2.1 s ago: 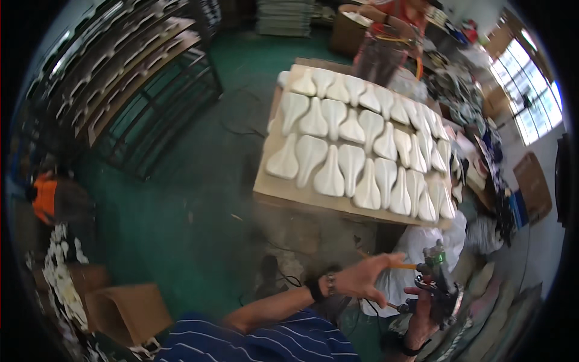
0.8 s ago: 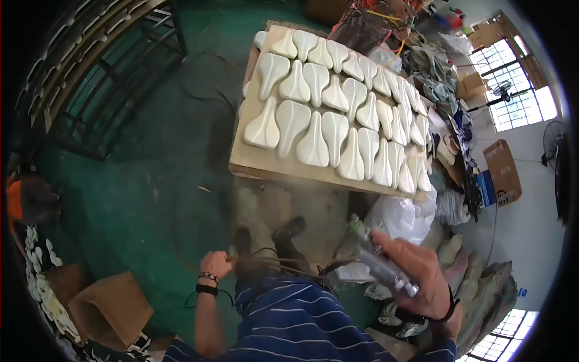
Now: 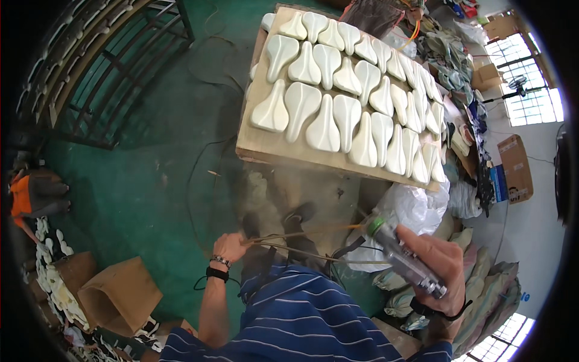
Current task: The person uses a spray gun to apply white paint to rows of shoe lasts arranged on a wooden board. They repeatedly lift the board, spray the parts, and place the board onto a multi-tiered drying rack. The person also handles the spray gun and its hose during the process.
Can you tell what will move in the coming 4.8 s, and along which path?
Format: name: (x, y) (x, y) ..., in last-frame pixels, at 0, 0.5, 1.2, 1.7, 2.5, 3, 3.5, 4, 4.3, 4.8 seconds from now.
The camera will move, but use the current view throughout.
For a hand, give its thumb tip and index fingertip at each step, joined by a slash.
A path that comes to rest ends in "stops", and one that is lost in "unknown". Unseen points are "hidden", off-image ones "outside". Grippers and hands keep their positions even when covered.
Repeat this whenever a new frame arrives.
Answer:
metal spray gun with green collar: (405, 257) (427, 234) (429, 248) (433, 262) (467, 224) (467, 242) (476, 245) (475, 230) (477, 229) (481, 241)
yellowish spray gun hoses: (280, 243) (286, 242) (296, 239) (294, 245) (337, 248) (344, 253) (354, 250) (366, 242) (370, 245) (380, 247)
left hand: (251, 245)/(240, 246) (257, 244)/(245, 245) (271, 241)/(261, 240) (267, 244)/(256, 244) (314, 253)/(304, 254) (320, 260)/(314, 258) (327, 255)/(318, 255) (343, 253)/(336, 252) (349, 252)/(341, 253) (359, 252)/(353, 251)
right hand: (408, 282)/(405, 223) (419, 253)/(428, 209) (430, 261)/(431, 217) (429, 281)/(439, 237) (463, 237)/(467, 207) (466, 255)/(468, 224) (474, 257)/(479, 229) (479, 239)/(478, 213) (478, 239)/(479, 214) (483, 247)/(484, 224)

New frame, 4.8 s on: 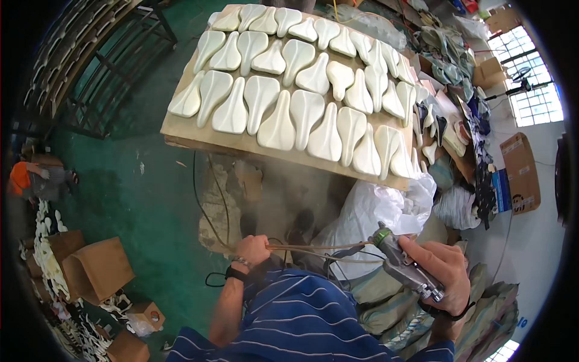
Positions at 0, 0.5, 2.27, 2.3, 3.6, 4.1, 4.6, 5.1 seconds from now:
metal spray gun with green collar: (405, 263) (420, 249) (457, 245) (457, 245) (460, 267) (470, 249) (476, 251) (475, 254)
yellowish spray gun hoses: (301, 248) (304, 251) (331, 255) (331, 256) (352, 254) stops
left hand: (271, 250)/(266, 247) (276, 252)/(268, 249) (302, 258)/(296, 256) (302, 258)/(296, 257) (323, 256)/(319, 254) (324, 255)/(319, 253) stops
right hand: (413, 277)/(410, 232) (415, 270)/(418, 226) (454, 258)/(460, 224) (454, 257)/(460, 224) (461, 276)/(463, 249) (468, 260)/(474, 231) (473, 262)/(479, 235) (472, 264)/(477, 237)

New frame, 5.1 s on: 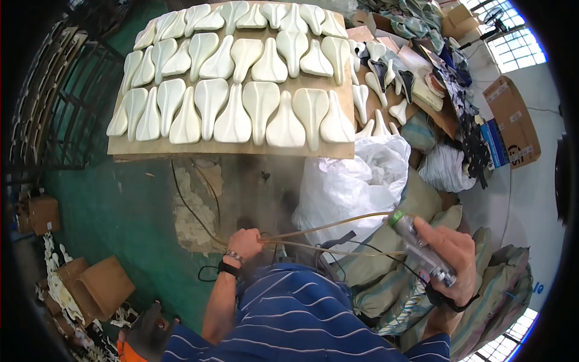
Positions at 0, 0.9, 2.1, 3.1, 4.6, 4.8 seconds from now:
metal spray gun with green collar: (421, 248) (439, 234) (451, 263) (451, 264) hidden hidden
yellowish spray gun hoses: (295, 239) (302, 240) (306, 239) (306, 245) (289, 210) (302, 202)
wooden board of white saddle-shaped parts: (228, 76) (228, 76) (228, 76) (228, 76) (228, 76) (247, 69)
left hand: (260, 243)/(257, 241) (265, 241)/(262, 238) (272, 239)/(269, 236) (272, 239)/(270, 237) (268, 211)/(262, 206) (282, 193)/(280, 190)
right hand: (420, 263)/(420, 219) (433, 251)/(439, 210) (446, 275)/(454, 239) (449, 279)/(458, 243) (366, 183)/(366, 185) (352, 155)/(345, 158)

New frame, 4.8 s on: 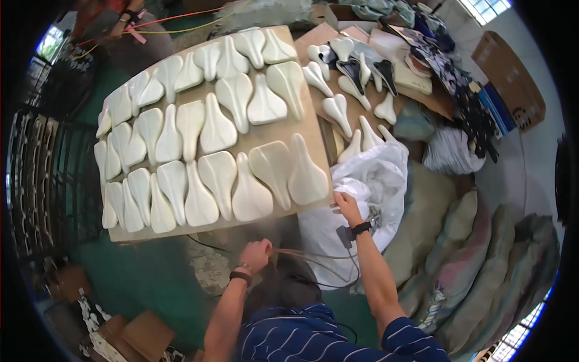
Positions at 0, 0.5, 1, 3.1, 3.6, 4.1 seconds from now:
yellowish spray gun hoses: (294, 253) (244, 245) (199, 234) stops
wooden board of white saddle-shaped parts: (201, 134) (198, 140) (198, 138) (100, 183) (101, 182) (91, 179)
left hand: (271, 251)/(268, 248) (241, 257)/(231, 248) (198, 231)/(202, 229) (109, 263)/(114, 258) (89, 264)/(93, 260) (77, 247)/(81, 244)
right hand: (336, 193)/(331, 194) (335, 186)/(329, 187) (343, 176)/(338, 181) (239, 352)/(260, 340) (240, 233)/(252, 207) (125, 222)/(138, 218)

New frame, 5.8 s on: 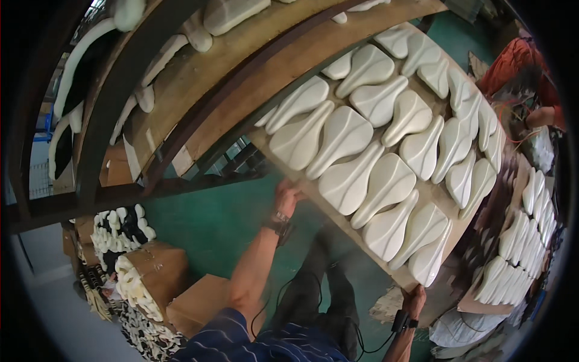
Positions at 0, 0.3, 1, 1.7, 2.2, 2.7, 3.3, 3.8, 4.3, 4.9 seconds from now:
wooden board of white saddle-shaped parts: (371, 136) (343, 124) (343, 96) (344, 102) (337, 101) (334, 109) (342, 106) (338, 114) (353, 101) (350, 108)
left hand: (299, 181)/(300, 173) (270, 197)/(269, 188) (245, 187)/(243, 181) (232, 186)/(229, 178) (237, 189)/(232, 179) (235, 192)/(230, 179) (232, 189)/(228, 177) (225, 199)/(223, 184) (250, 198)/(244, 185) (262, 204)/(254, 189)
right hand: (422, 284)/(417, 277) (407, 262)/(404, 260) (395, 220)/(389, 223) (377, 223)/(370, 227) (379, 221)/(373, 222) (378, 235)/(371, 236) (399, 218)/(386, 221) (385, 230)/(375, 239) (427, 204)/(417, 215) (416, 215)/(407, 221)

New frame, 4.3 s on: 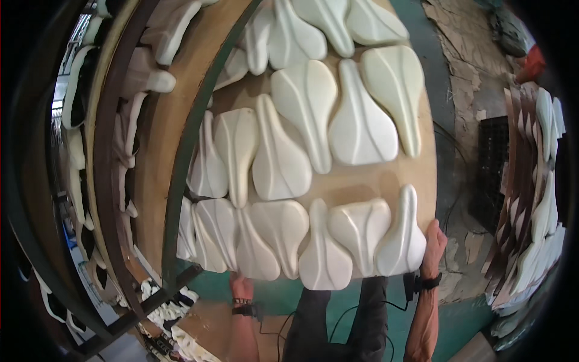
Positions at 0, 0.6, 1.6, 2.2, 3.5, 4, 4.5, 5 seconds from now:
wooden board of white saddle-shaped parts: (288, 145) (291, 151) (279, 122) (272, 128) (245, 56) (245, 56) (245, 56) hidden
left hand: (244, 275)/(236, 262) (257, 278)/(245, 264) (226, 263)/(227, 256) (235, 236)/(242, 232) (282, 193)/(283, 194) (268, 240)/(266, 247) (369, 262)/(364, 271) (432, 301)/(423, 299)
right hand: (436, 223)/(427, 239) (428, 230)/(419, 241) (399, 190)/(391, 205) (435, 167)/(411, 173) (399, 177)/(397, 169) (399, 323)/(399, 321) (406, 355)/(405, 354) (452, 354)/(451, 351)

